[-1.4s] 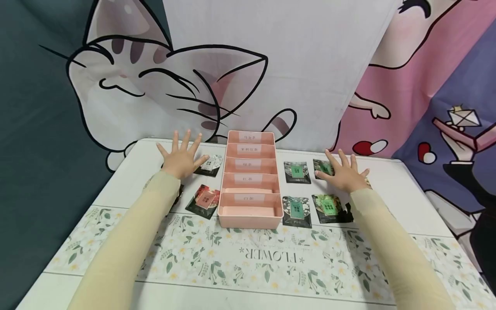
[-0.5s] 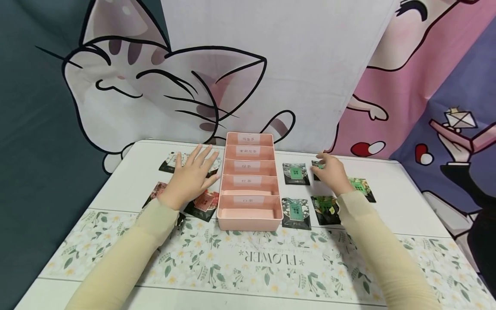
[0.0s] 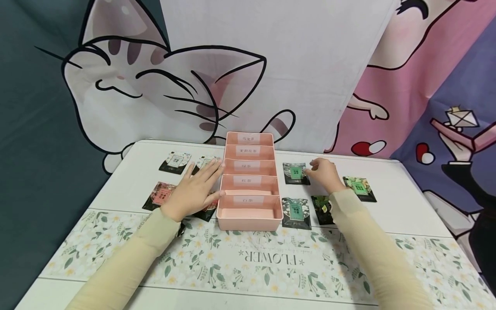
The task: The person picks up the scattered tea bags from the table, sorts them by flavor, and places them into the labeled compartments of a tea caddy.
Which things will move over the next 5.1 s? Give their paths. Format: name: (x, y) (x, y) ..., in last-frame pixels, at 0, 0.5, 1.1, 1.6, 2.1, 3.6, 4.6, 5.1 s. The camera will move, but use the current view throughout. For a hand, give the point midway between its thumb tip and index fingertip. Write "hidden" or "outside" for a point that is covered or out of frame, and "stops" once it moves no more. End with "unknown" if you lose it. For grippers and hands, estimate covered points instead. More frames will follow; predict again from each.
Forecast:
dark green tea bag: (295, 173) (295, 173) (294, 173) (292, 170) (296, 162) (270, 144) (251, 160) (249, 163)
right hand: (308, 167) (307, 169) (305, 172) (303, 168) (307, 163) (283, 150) (264, 159) (262, 163)

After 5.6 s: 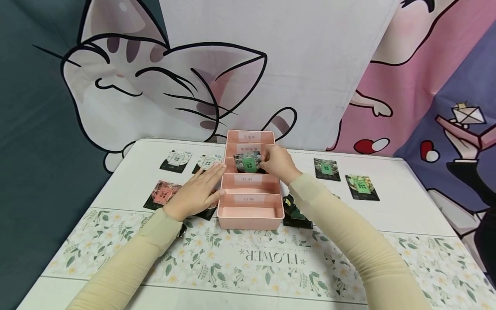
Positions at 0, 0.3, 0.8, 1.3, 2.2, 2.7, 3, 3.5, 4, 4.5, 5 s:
right hand: (263, 163) (264, 163) (266, 158) (287, 153) (326, 154) (334, 160) (338, 167) (335, 170) (333, 168) (330, 170) (328, 171)

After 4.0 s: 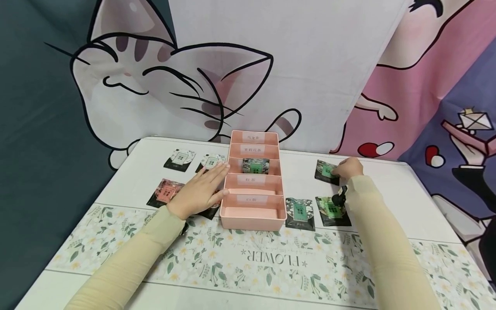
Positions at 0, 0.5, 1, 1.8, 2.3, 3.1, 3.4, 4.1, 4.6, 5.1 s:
dark green tea bag: (328, 172) (327, 172) (324, 174) (322, 172) (318, 168) (309, 158) (304, 155) (289, 149) (273, 152) (263, 158)
right hand: (337, 171) (333, 173) (332, 173) (330, 169) (328, 166) (322, 156) (318, 153) (304, 148) (287, 149) (277, 156)

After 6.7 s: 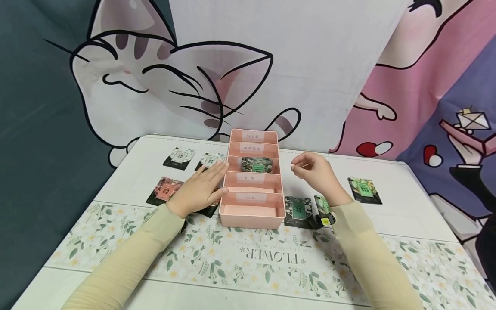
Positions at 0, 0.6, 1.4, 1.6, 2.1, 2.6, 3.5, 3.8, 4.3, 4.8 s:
teal tea bag with white flowers: (298, 211) (298, 211) (298, 211) (298, 211) (296, 212) (296, 208) (295, 191) (297, 184) (299, 168) (300, 153)
right hand: (293, 166) (313, 177) (310, 198) (308, 202) (308, 204) (304, 195) (309, 181) (311, 174) (316, 161) (317, 147)

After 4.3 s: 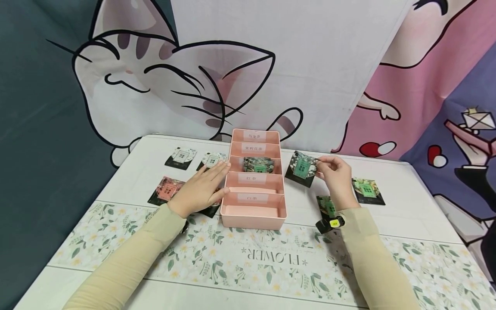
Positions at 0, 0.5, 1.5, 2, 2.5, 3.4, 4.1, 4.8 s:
teal tea bag with white flowers: (301, 168) (302, 154) (278, 137) (266, 137) (257, 144) (257, 149) stops
right hand: (318, 161) (319, 148) (294, 128) (280, 130) (269, 136) (270, 139) (288, 148) (313, 171)

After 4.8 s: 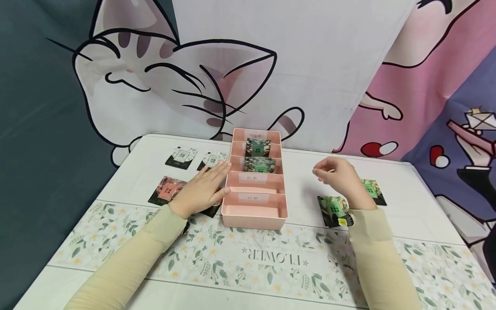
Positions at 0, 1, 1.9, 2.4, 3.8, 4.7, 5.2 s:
bright green and yellow tea bag: (334, 209) (334, 209) (334, 211) (332, 208) (315, 181) (312, 156) (303, 137)
right hand: (315, 171) (342, 197) (342, 210) (340, 204) (329, 180) (326, 156) (315, 139)

